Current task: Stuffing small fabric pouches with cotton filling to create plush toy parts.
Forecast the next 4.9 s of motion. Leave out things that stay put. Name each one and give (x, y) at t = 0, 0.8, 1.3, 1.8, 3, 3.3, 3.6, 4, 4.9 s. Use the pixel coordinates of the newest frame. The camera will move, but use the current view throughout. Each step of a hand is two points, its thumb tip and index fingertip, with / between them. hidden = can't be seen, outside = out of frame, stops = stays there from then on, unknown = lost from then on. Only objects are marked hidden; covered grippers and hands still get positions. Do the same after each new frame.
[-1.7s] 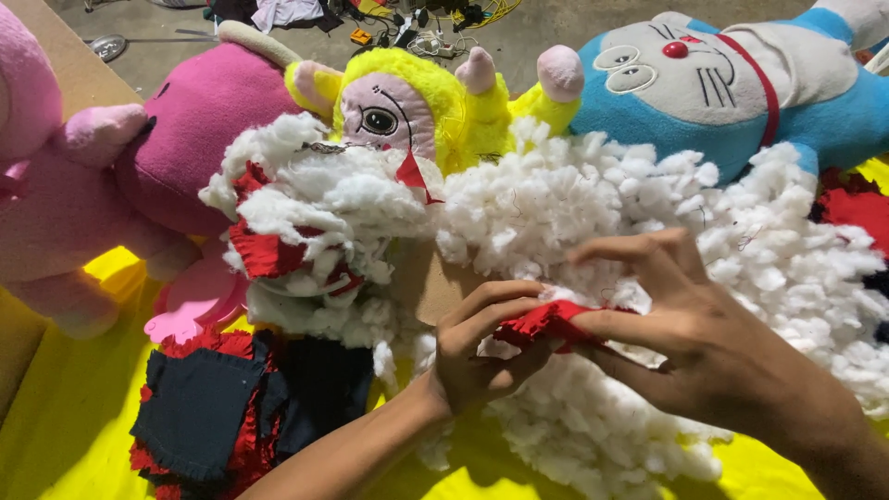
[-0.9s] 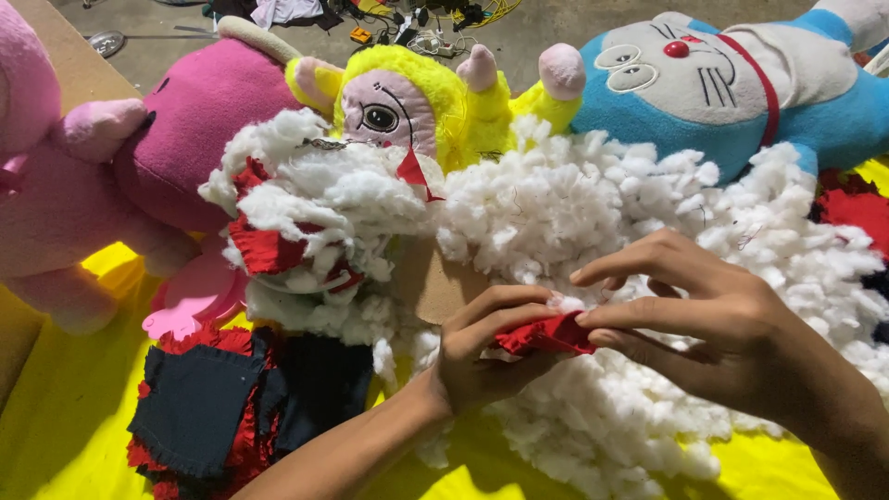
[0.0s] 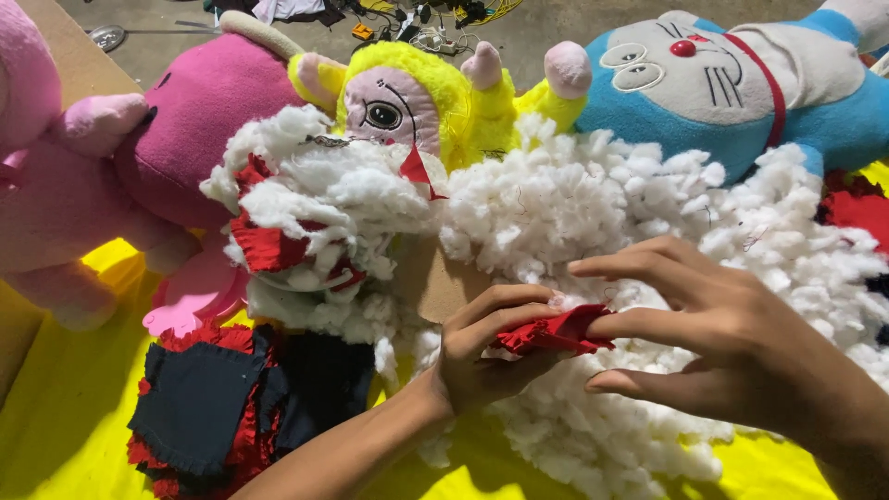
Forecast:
red fabric pouch: (556, 332) (551, 329) (559, 317) (578, 275) (591, 332) (584, 316) (587, 314) (606, 324) (884, 217)
left hand: (567, 351)/(556, 306) (554, 345)/(551, 300) (517, 306)/(534, 295) (552, 315)/(548, 308) (570, 347)/(554, 334) (573, 349)/(562, 319) (563, 335)/(542, 325) (554, 313)/(547, 291) (594, 358)/(598, 348)
right hand: (594, 391)/(587, 335) (578, 378)/(555, 323) (586, 325)/(591, 276) (612, 277)/(625, 270) (574, 328)/(587, 318) (581, 319)/(583, 294) (595, 325)/(591, 292) (616, 342)/(604, 299) outside

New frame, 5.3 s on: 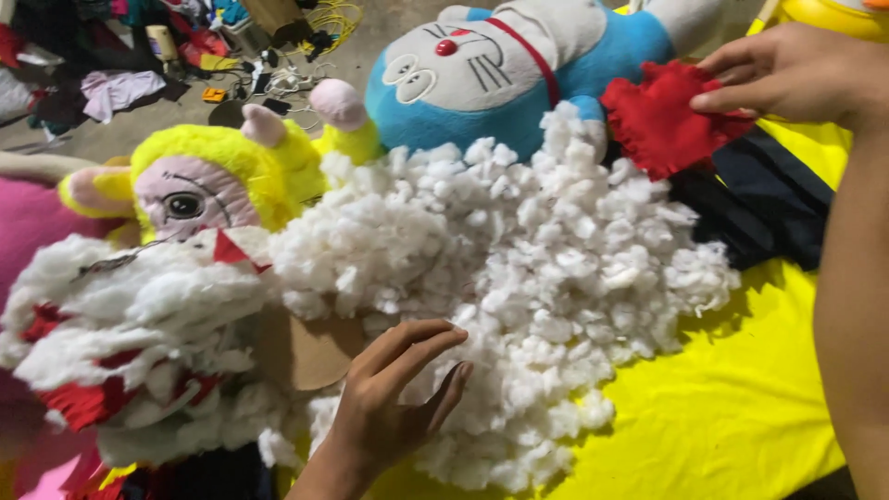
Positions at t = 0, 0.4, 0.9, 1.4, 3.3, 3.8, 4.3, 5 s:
red fabric pouch: (670, 118) (658, 129) (655, 131) (638, 131) stops
left hand: (470, 363)/(465, 338) (542, 348)/(533, 304) (465, 330)/(486, 339) (475, 321)/(486, 286) (416, 429)/(399, 372) (396, 419)/(378, 367) (248, 426)/(233, 416) outside
right hand: (701, 105)/(691, 81) (677, 124)/(669, 112) (684, 112)/(678, 104) (660, 106)/(688, 78) unknown

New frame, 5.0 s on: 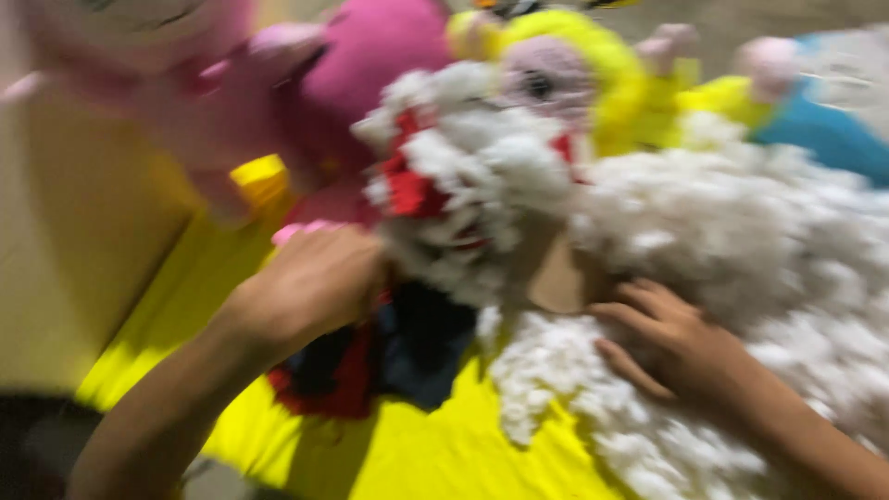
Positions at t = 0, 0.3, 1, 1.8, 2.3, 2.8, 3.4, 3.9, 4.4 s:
navy fabric pouch: (320, 361) (303, 335) (748, 336) (689, 307) (704, 304) (679, 299) (686, 293) (667, 281) (684, 291)
left hand: (354, 300)/(369, 294) (320, 269)/(321, 285) (681, 314)/(725, 309) (644, 313)/(604, 309) (666, 354)/(658, 344) (661, 346)/(658, 322) (666, 348)/(648, 326) (658, 342)/(643, 315) (672, 333)/(634, 346)
right hand: (600, 347)/(588, 317) (605, 351)/(596, 318) (704, 317)/(719, 328) (654, 340)/(667, 336) (678, 346)/(694, 339) (686, 349)/(699, 340) (689, 359)/(720, 335) (668, 347)/(687, 332) (700, 329)/(701, 347)

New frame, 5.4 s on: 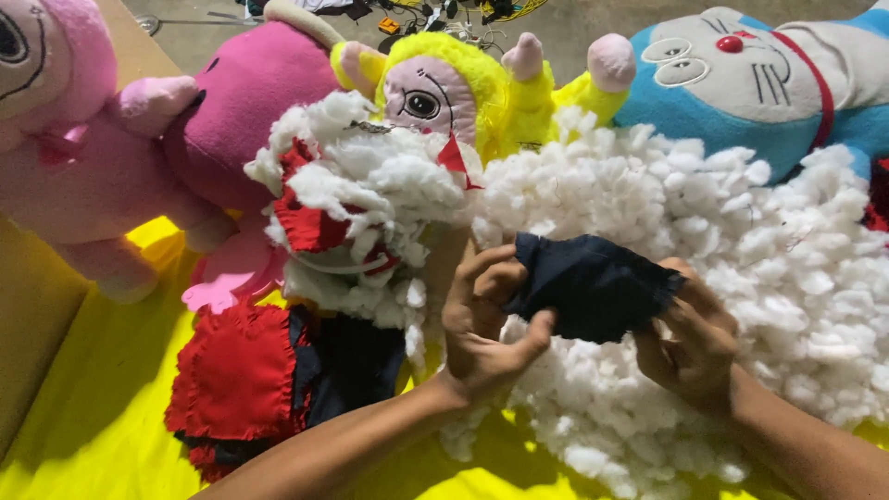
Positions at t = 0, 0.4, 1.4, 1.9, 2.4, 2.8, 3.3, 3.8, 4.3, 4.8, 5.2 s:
navy fabric pouch: (592, 286) (586, 294) (575, 288) (572, 293) (551, 306) (557, 318) (588, 314) (546, 305) (542, 291) (548, 288) (524, 298)
left hand: (547, 313)/(511, 251) (546, 300)/(518, 256) (532, 290)/(546, 265) (535, 328)/(537, 261) (544, 318)/(542, 248) (561, 336)/(559, 258) (579, 356)/(550, 287) (573, 317)/(514, 245) (566, 336)/(529, 264) (570, 330)/(531, 256) (565, 313)/(500, 262)
right hand: (639, 314)/(630, 292) (599, 353)/(601, 331) (591, 326)/(609, 319) (592, 330)/(603, 337) (583, 346)/(578, 344) (584, 367)/(601, 366) (605, 364)/(602, 351) (594, 353)/(578, 332) (593, 355)/(578, 325) (599, 350)/(592, 320) (612, 296)/(611, 270)

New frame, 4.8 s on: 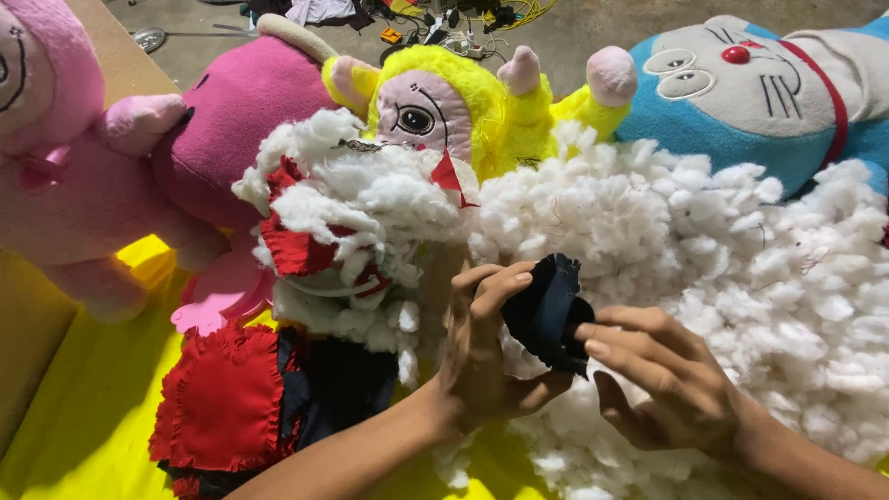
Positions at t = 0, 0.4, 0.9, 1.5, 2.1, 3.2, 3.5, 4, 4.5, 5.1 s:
navy fabric pouch: (547, 314) (521, 327) (505, 321) (556, 348) (577, 373) (575, 368) (572, 358) (553, 338) (511, 289) (516, 338)
small white cotton tuft: hidden hidden (585, 314) (588, 359) hidden hidden hidden hidden hidden hidden
left hand: (571, 358)/(529, 281) (565, 343)/(496, 288) (546, 325)/(486, 280) (574, 361)/(559, 307) (591, 404)/(584, 338) (538, 344)/(573, 323) (531, 336)/(550, 341) (502, 315)/(549, 303) (509, 288)/(472, 292) (487, 292)/(466, 323)
right hand: (604, 380)/(595, 349) (617, 319)/(616, 292) (605, 327)/(609, 318) (597, 389)/(599, 378) (595, 410)/(590, 331) (572, 410)/(606, 333) (573, 398)/(617, 347) (590, 395)/(688, 356) (588, 334)/(583, 296) (631, 338)/(626, 321)

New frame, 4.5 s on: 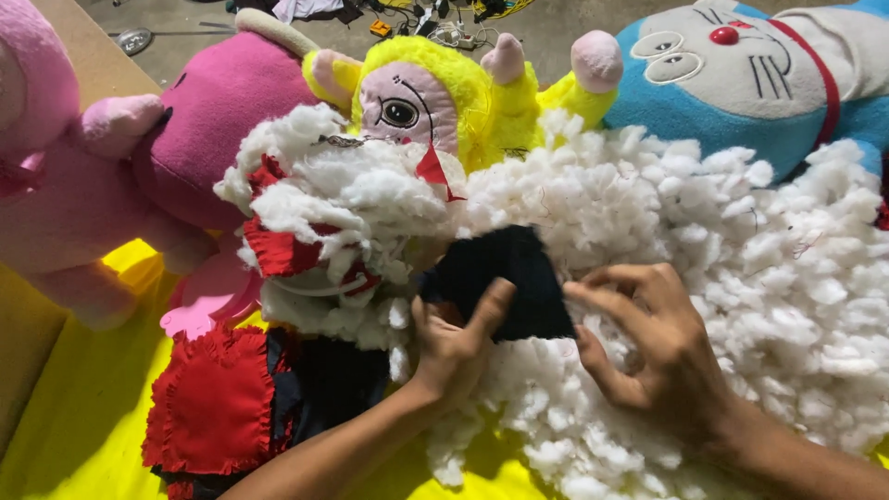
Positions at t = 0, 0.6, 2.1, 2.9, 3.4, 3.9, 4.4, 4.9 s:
navy fabric pouch: (500, 285) (506, 334) (514, 313) (542, 323) (533, 322) (521, 318) (522, 328) (525, 331)
small white cotton tuft: hidden (594, 328) (640, 314) (589, 338) (586, 334) (576, 328) (555, 337) hidden
left hand: (497, 285)/(461, 288) (475, 288)/(456, 321) (459, 311)/(469, 269) (564, 345)/(550, 270) (563, 349)/(548, 270) (532, 305)/(537, 262) (538, 312)/(543, 264) (555, 332)/(554, 269)
right hand: (578, 329)/(571, 290) (620, 332)/(614, 316) (651, 332)/(667, 315) (591, 347)/(608, 343) (599, 357)/(595, 329) (582, 364)/(595, 323) (577, 375)/(569, 335) (561, 402)/(544, 336)

